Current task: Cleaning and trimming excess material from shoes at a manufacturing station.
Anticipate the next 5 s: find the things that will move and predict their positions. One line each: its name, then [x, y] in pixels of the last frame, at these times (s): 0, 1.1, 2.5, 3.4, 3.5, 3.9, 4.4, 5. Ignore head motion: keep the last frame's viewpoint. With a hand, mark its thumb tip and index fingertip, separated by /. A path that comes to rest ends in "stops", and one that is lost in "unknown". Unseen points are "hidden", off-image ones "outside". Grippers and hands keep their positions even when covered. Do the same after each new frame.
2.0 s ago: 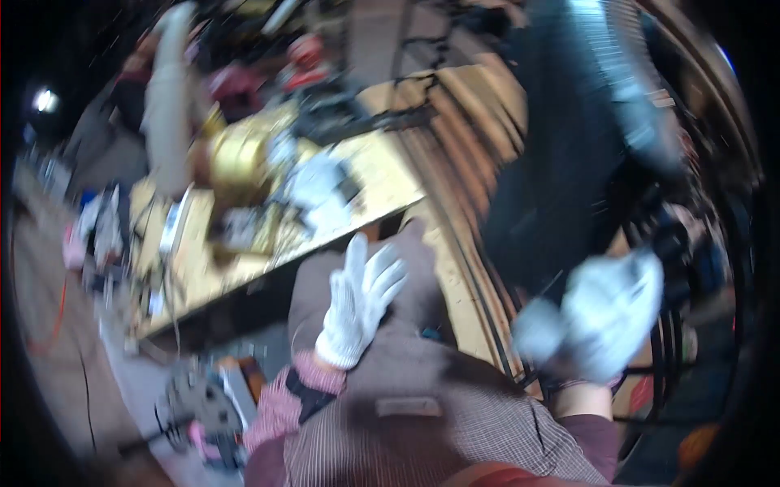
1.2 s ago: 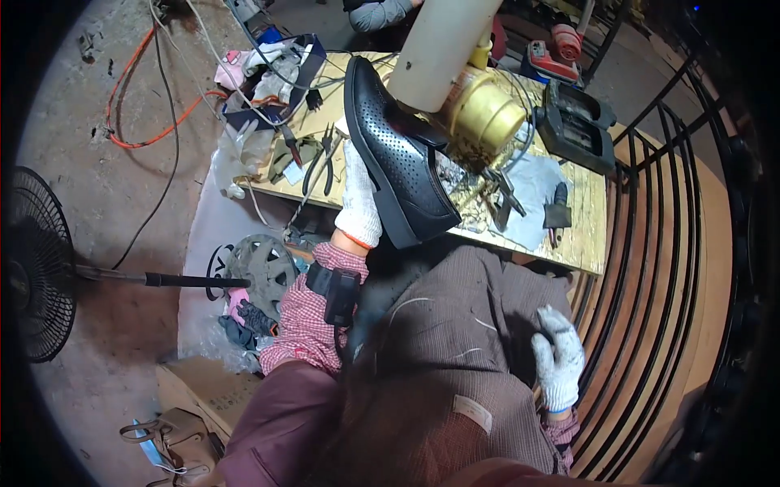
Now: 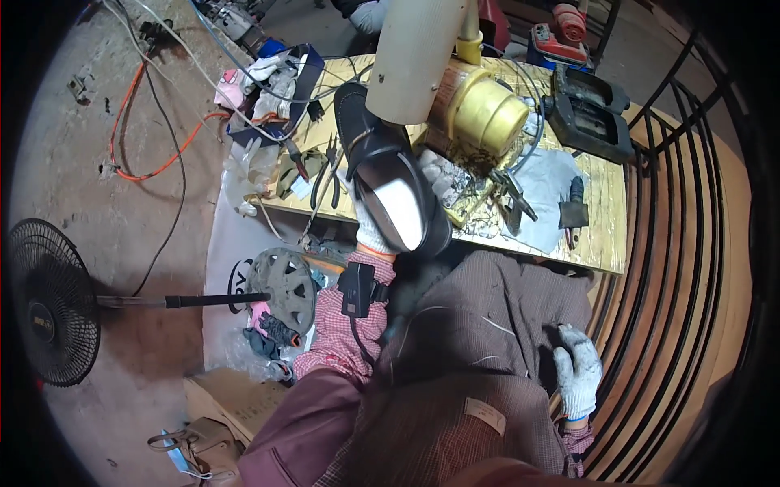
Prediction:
black perforated leather loafer: [388, 170] [445, 289] [512, 294] [391, 231] [397, 236] [441, 269] stops
metal torch gun with blue hose: [513, 201] [513, 201] [513, 201] [518, 198] [517, 197] [508, 203] [509, 221] [505, 318]
left hand: [362, 168]/[413, 153] [395, 269]/[450, 283] [476, 281]/[528, 291] [332, 243]/[364, 224] [331, 251]/[364, 232] [378, 266]/[431, 260] [388, 263]/[442, 259] [388, 262]/[439, 257]
right hand: [560, 350]/[566, 333] [588, 246]/[596, 219] [513, 330]/[517, 308] [520, 233]/[534, 205] [510, 222]/[521, 202] [504, 221]/[512, 209] [492, 245]/[489, 230] [493, 327]/[493, 318]

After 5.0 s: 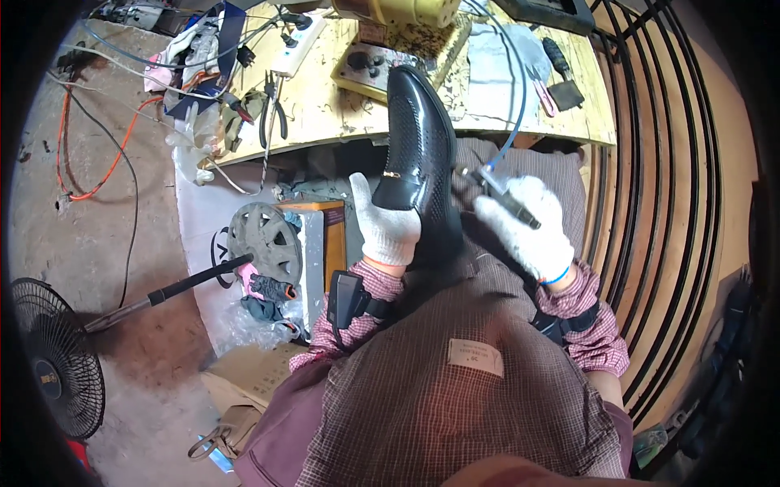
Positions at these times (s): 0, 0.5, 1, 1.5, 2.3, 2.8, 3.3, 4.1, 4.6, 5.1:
black perforated leather loafer: [420, 164] [386, 147] [378, 150] [365, 174] [421, 194] [428, 192] [394, 166] [352, 87] [410, 130] [432, 138]
metal torch gun with blue hose: [497, 195] [552, 221] [553, 192] [564, 177] [485, 206] [501, 199] [552, 196] [460, 62] [460, 62] [466, 56]
left hand: [352, 171]/[409, 154] [316, 161]/[362, 137] [330, 184]/[359, 161] [387, 215]/[398, 200] [475, 252]/[457, 237] [476, 246]/[466, 229] [399, 218]/[412, 210] [370, 163]/[346, 168] [398, 187]/[414, 165] [401, 137]/[424, 156]
right hand: [487, 214]/[484, 202] [531, 235]/[522, 213] [535, 203]/[538, 177] [554, 189]/[551, 163] [487, 225]/[479, 208] [500, 225]/[490, 200] [543, 222]/[550, 203] [515, 137]/[521, 102] [462, 160]/[472, 69] [493, 66]/[478, 33]

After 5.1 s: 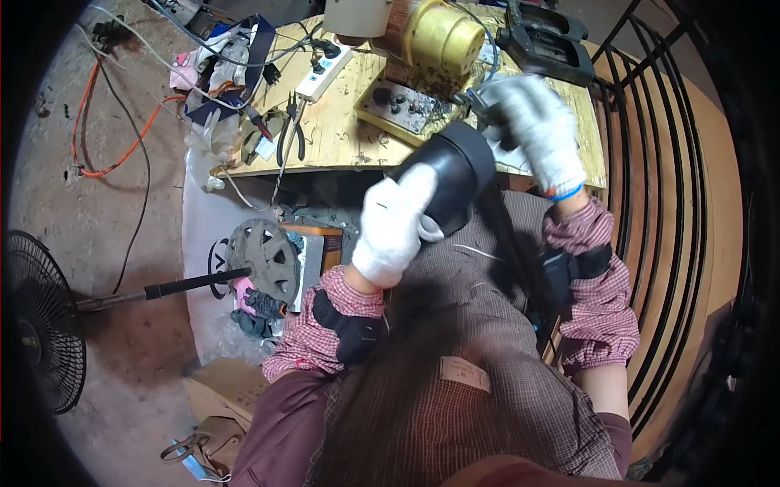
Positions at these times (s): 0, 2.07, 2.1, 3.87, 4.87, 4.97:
black perforated leather loafer: [448, 177] [422, 198] [435, 212] hidden hidden hidden
black perforated leather loafer: hidden hidden hidden [437, 220] [362, 152] [370, 150]
left hand: [422, 172]/[439, 191] [445, 229]/[448, 202] [454, 247]/[462, 222] [441, 204]/[449, 178] [338, 151]/[387, 132] [368, 148]/[402, 134]
right hand: [505, 118]/[497, 89] [511, 139]/[515, 116] [515, 145]/[522, 117] [498, 307]/[507, 265] [537, 254]/[541, 229] [534, 255]/[538, 229]

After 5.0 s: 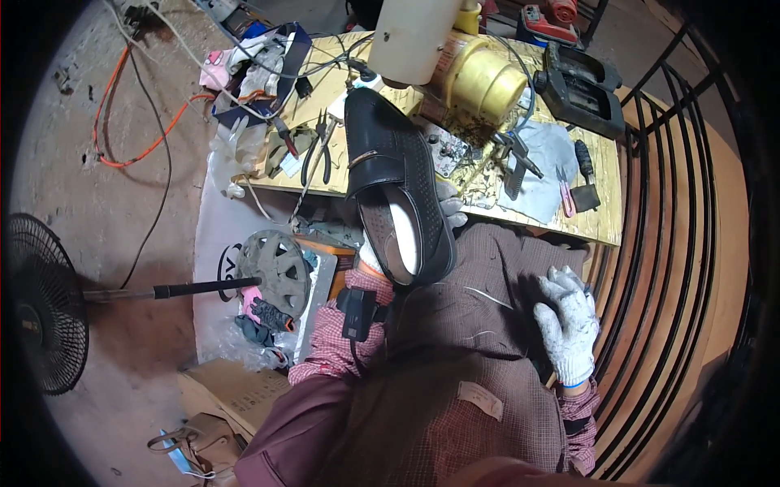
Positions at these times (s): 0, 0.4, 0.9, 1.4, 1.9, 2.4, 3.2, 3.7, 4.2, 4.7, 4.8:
black perforated leather loafer: [396, 189] [386, 146] [363, 136] [405, 224] [445, 243] [381, 163] [413, 225] [433, 219] [429, 255] [417, 268] [417, 275]
metal torch gun with blue hose: [517, 158] [517, 158] [517, 158] [517, 158] [517, 158] [517, 158] [534, 273] [541, 285] [511, 287] [512, 356] [531, 321]
left hand: [394, 186]/[430, 176] [389, 140]/[424, 135] [316, 133]/[362, 108] [366, 225]/[407, 203] [431, 206]/[450, 206] [405, 188]/[413, 169] [445, 268]/[477, 251] [448, 261]/[456, 247] [382, 191]/[413, 189] [379, 234]/[393, 231] [388, 258]/[401, 256]
right hand: [541, 309]/[547, 285] [552, 316]/[559, 295] [551, 303]/[556, 282] [433, 288]/[478, 204] [481, 253]/[510, 171] [509, 182]/[508, 175] [507, 296]/[508, 272] [512, 313]/[518, 278] [488, 313]/[491, 297] [500, 365]/[499, 359] [511, 335]/[517, 319]

